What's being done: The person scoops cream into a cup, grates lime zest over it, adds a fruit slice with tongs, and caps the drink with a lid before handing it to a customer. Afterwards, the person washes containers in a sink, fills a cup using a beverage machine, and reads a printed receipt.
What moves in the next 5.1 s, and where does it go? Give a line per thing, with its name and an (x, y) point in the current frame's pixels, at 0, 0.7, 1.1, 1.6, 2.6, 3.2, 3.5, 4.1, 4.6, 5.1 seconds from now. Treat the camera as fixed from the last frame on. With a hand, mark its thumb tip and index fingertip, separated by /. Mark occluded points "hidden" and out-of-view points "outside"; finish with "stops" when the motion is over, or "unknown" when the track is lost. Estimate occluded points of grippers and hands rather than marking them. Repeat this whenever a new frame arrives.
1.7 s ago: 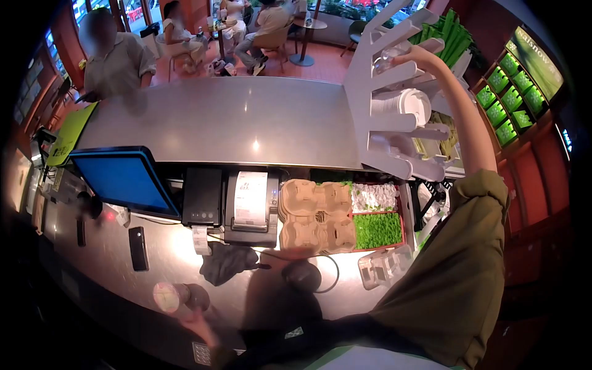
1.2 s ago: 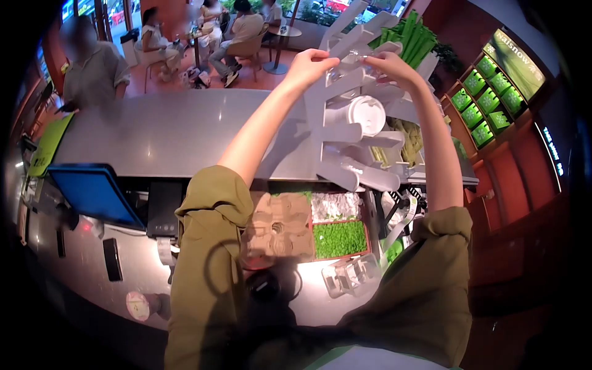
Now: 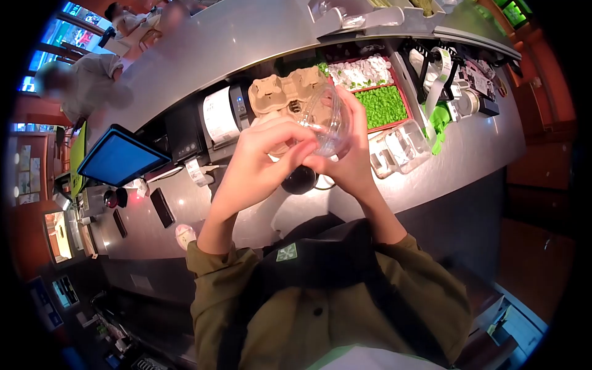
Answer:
clear plastic dome lid: (324, 120) (271, 227) (235, 251) (176, 232) (176, 240) (179, 239) (176, 240) (180, 239) (183, 242) (190, 236)
clear plastic dome lid: (333, 118) (355, 186) stops
black corded barcode scanner: (299, 179) (299, 179) (299, 179) (299, 179) (299, 179) (299, 179) (299, 179) (299, 179) (293, 181) (261, 217)
left hand: (311, 150)/(309, 144) (254, 237)/(257, 238) (228, 263)/(228, 262) (171, 270)/(173, 265) (177, 251)/(176, 245) (185, 248)/(177, 240) (178, 244)/(175, 237) (172, 247)/(166, 236) (194, 249)/(177, 229) (198, 244)/(185, 225)
right hand: (303, 159)/(338, 92) (346, 199)/(349, 175) (258, 262)/(264, 222) (179, 245)/(175, 217) (187, 249)/(168, 231) (189, 250)/(168, 230) (184, 251)/(166, 231) (225, 221)/(224, 203) (277, 197)/(303, 175) (261, 236)/(262, 206)

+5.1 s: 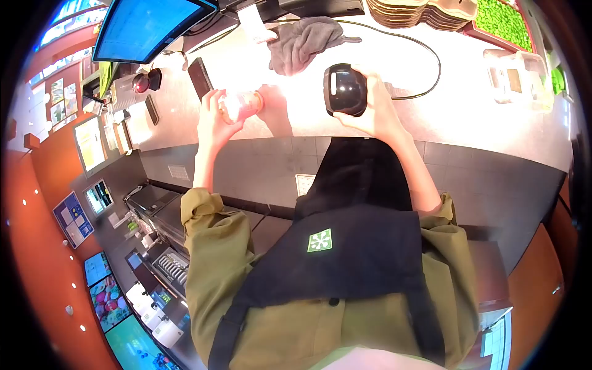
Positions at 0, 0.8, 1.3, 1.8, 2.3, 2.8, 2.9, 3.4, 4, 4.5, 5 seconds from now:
pink drink cup with cream topping: (240, 105) (203, 136) (162, 68) outside hidden hidden hidden hidden hidden hidden hidden
clear plastic dome lid: (229, 107) (176, 148) (125, 81) hidden hidden hidden hidden hidden hidden hidden hidden
clear plastic dome lid: (474, 92) (474, 92) (474, 92) (474, 92) (474, 92) (474, 92) (474, 92) (474, 92) (474, 92) (474, 92) (508, 74)
black corded barcode scanner: (346, 90) (268, 95) (360, 67) (358, 68) (359, 64) (360, 64) (360, 65) stops
left hand: (240, 119)/(224, 91) (194, 162)/(171, 111) (143, 104)/(121, 41) unknown
right hand: (342, 116)/(355, 71) (283, 117)/(263, 62) (358, 93)/(368, 41) (362, 93)/(367, 39) (363, 91)/(365, 34) (363, 91)/(365, 35) (363, 92)/(366, 36) (357, 95)/(360, 42) (354, 96)/(385, 51) (472, 101)/(506, 106) (491, 69)/(521, 68)

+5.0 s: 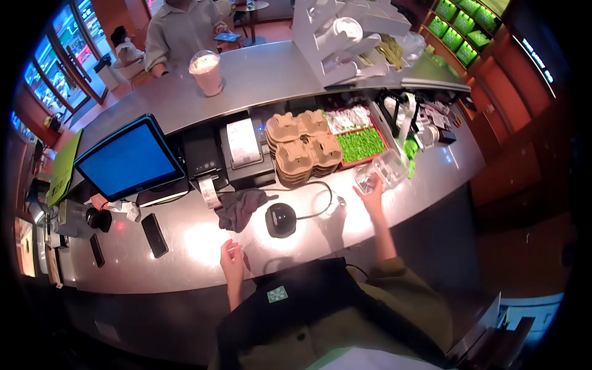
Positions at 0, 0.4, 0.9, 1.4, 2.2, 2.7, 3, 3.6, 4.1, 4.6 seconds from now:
clear plastic dome lid: (367, 179) outside (316, 10) hidden hidden hidden hidden hidden hidden hidden
left hand: (237, 249)/(231, 239) (230, 224)/(223, 216) (227, 222)/(223, 217) (223, 221)/(220, 216) (220, 222)/(216, 217) (238, 305)/(245, 310) (247, 328)/(254, 335) (178, 323)/(183, 330) (178, 325)/(182, 331) (173, 324)/(176, 329)
right hand: (355, 185)/(373, 171) outside (312, 5)/(321, 11) outside outside (307, 176)/(301, 168) (162, 211)/(141, 194) (116, 165)/(110, 153) (113, 159)/(105, 134) (115, 126)/(121, 122)

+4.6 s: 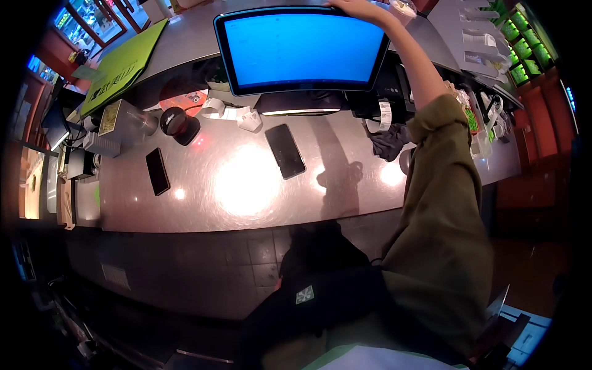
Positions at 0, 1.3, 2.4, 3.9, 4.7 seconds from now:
clear blender jar: hidden hidden (407, 365) outside outside
left hand: (256, 271)/(255, 278) (364, 311)/(366, 309) (416, 358)/(417, 357) outside outside
right hand: (331, 4)/(327, 5) (280, 95)/(273, 71) outside outside outside

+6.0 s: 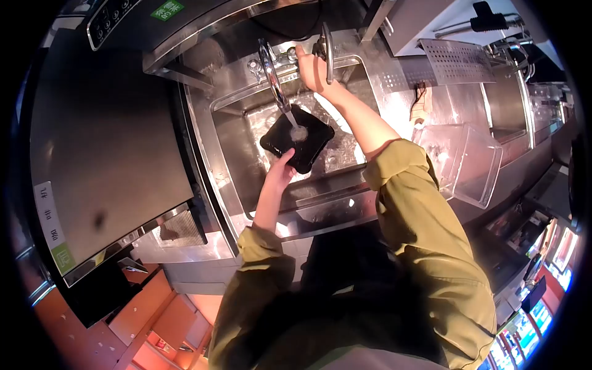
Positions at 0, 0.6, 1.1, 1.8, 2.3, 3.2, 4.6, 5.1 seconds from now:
black square blender lid: (297, 138) (283, 160) (504, 215) (527, 184) (529, 159) hidden hidden hidden
left hand: (293, 148)/(294, 142) (286, 162)/(283, 159) (475, 229)/(487, 222) (517, 188)/(522, 182) (518, 173)/(526, 164) (559, 144)/(557, 137) unknown
right hand: (306, 62)/(303, 50) (356, 169)/(357, 159) (443, 272)/(442, 267) (491, 214)/(495, 198) (510, 208)/(508, 205) (543, 179)/(542, 179) (554, 166)/(553, 167) (561, 150)/(560, 151)

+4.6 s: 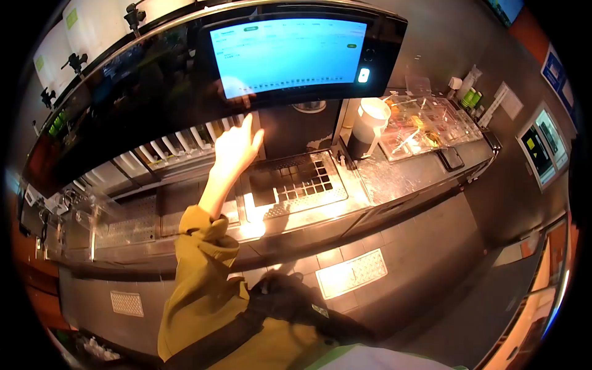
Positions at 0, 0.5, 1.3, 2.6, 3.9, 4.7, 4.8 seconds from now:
clear plastic shaker cup: hidden hidden (100, 202) (305, 148) (309, 126) (313, 128) (314, 128)
left hand: (262, 134)/(249, 111) (234, 244)/(223, 235) (99, 193)/(94, 192) (312, 140)/(298, 132) (323, 111)/(311, 101) (322, 115)/(315, 109) (322, 116)/(316, 109)
right hand: (344, 313)/(342, 316) (368, 272)/(365, 275) (127, 210)/(128, 219) (302, 171)/(325, 146) (355, 146)/(362, 132) (352, 263)/(349, 267) (353, 260)/(350, 263)

